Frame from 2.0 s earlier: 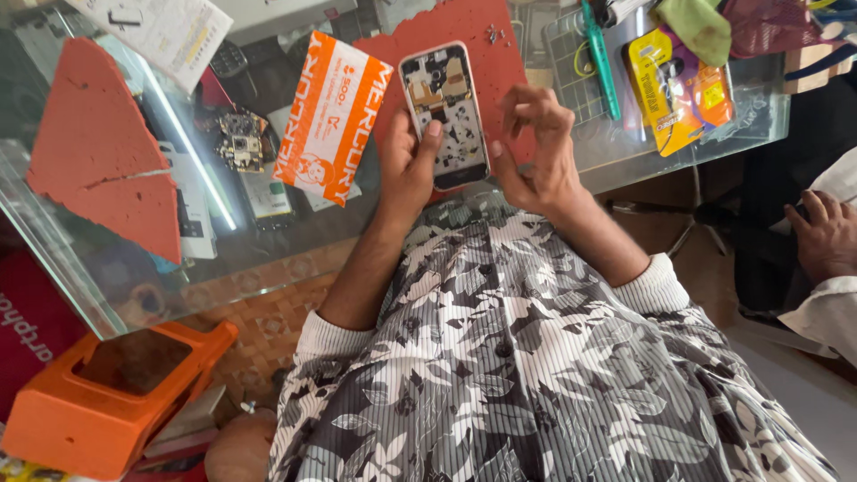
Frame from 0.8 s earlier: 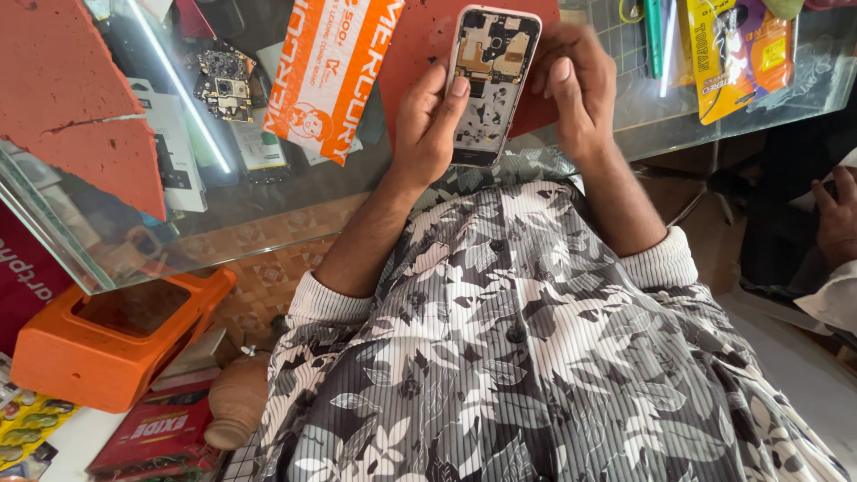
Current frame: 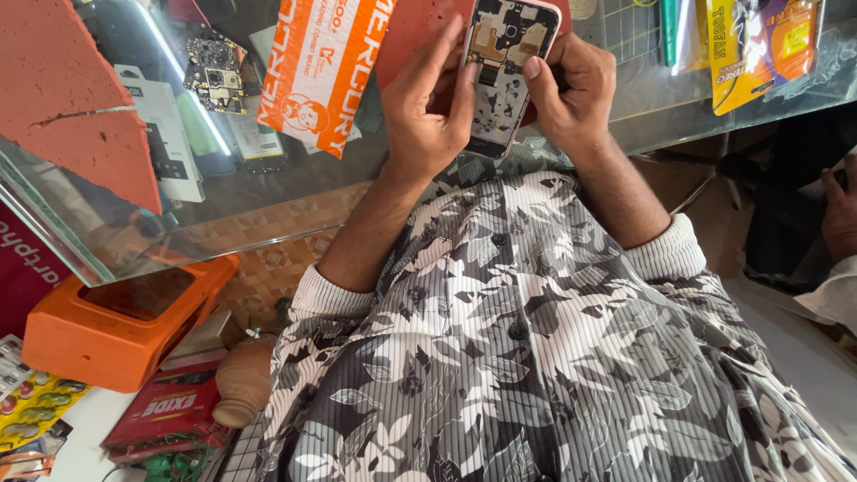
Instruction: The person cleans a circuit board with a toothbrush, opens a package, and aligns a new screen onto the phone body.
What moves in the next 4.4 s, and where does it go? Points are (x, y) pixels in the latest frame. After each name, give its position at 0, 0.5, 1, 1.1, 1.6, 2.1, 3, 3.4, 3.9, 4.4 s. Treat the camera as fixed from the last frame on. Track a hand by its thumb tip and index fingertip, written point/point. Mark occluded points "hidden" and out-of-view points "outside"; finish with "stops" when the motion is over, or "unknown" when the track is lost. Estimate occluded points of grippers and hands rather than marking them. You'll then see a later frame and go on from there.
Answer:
left hand: (469, 68)/(455, 19) (472, 70)/(446, 18) (473, 75)/(472, 26) (482, 80)/(487, 38) (479, 75)/(490, 55) (483, 70)/(466, 13) (479, 61)/(468, 16) stops
right hand: (531, 60)/(544, 76) (528, 54)/(540, 72) (560, 34)/(552, 53) (563, 30)/(549, 47) (549, 31)/(544, 47) (557, 31)/(548, 49) (546, 38)/(536, 54) (543, 35)/(531, 41) (545, 35)/(533, 40) (541, 43)/(533, 46)

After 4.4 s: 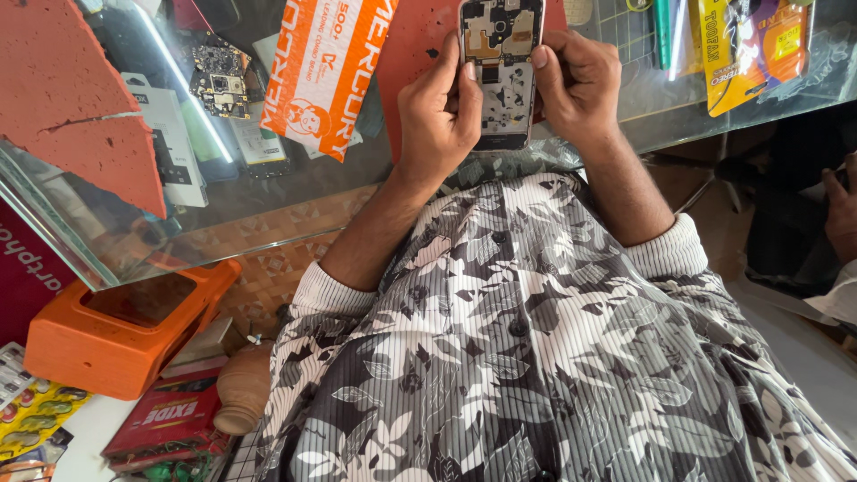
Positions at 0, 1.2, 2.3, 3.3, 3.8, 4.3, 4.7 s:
left hand: (471, 68)/(463, 23) (477, 68)/(470, 21) (508, 21)/outside (507, 34)/outside (522, 43)/outside (519, 36)/outside (527, 31)/outside
right hand: (537, 49)/(528, 53) (541, 46)/(533, 51) (566, 20)/(555, 19) (559, 36)/(556, 27) outside outside outside

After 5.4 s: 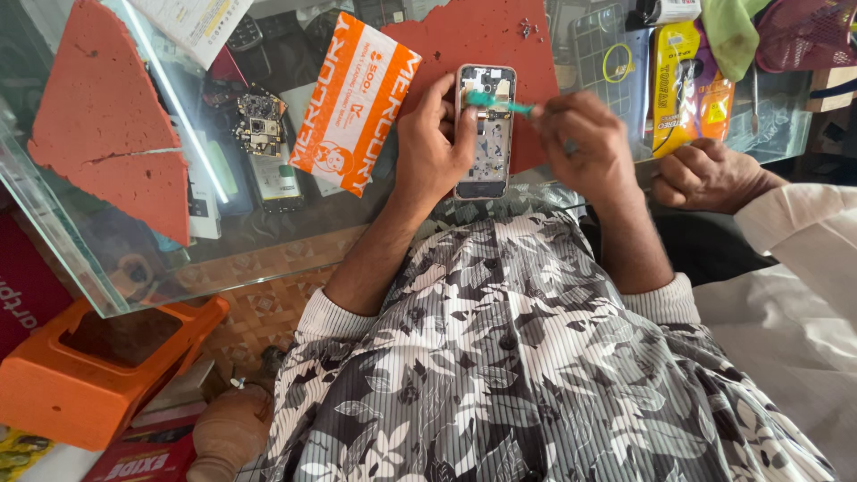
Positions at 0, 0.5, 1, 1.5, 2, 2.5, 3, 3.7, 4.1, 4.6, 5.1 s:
right hand: (538, 117)/(544, 128) (536, 116)/(542, 121) (537, 113)/(540, 111) (546, 110)/(549, 114) (524, 105)/(529, 110) (547, 104)/(547, 99) (541, 106)/(547, 119) (557, 96)/(559, 86) (557, 101)/(554, 99) (552, 96)/(554, 100) (561, 93)/(556, 89)

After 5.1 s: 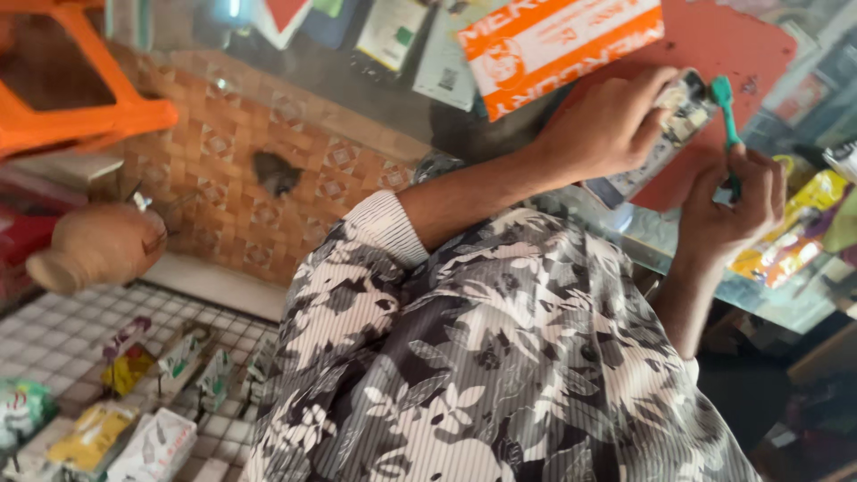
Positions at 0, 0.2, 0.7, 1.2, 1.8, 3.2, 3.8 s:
left hand: (660, 115)/(675, 72) (660, 111)/(676, 72) (663, 117)/(680, 77) (666, 119)/(681, 81) (639, 130)/(666, 91) (588, 111)/(713, 93) (616, 93)/(726, 102)
right hand: (724, 169)/(727, 164) (713, 164)/(720, 164) (719, 167)/(722, 180) (726, 176)/(730, 182) (756, 187)/(799, 174) (762, 174)/(817, 153) (754, 180)/(806, 165)

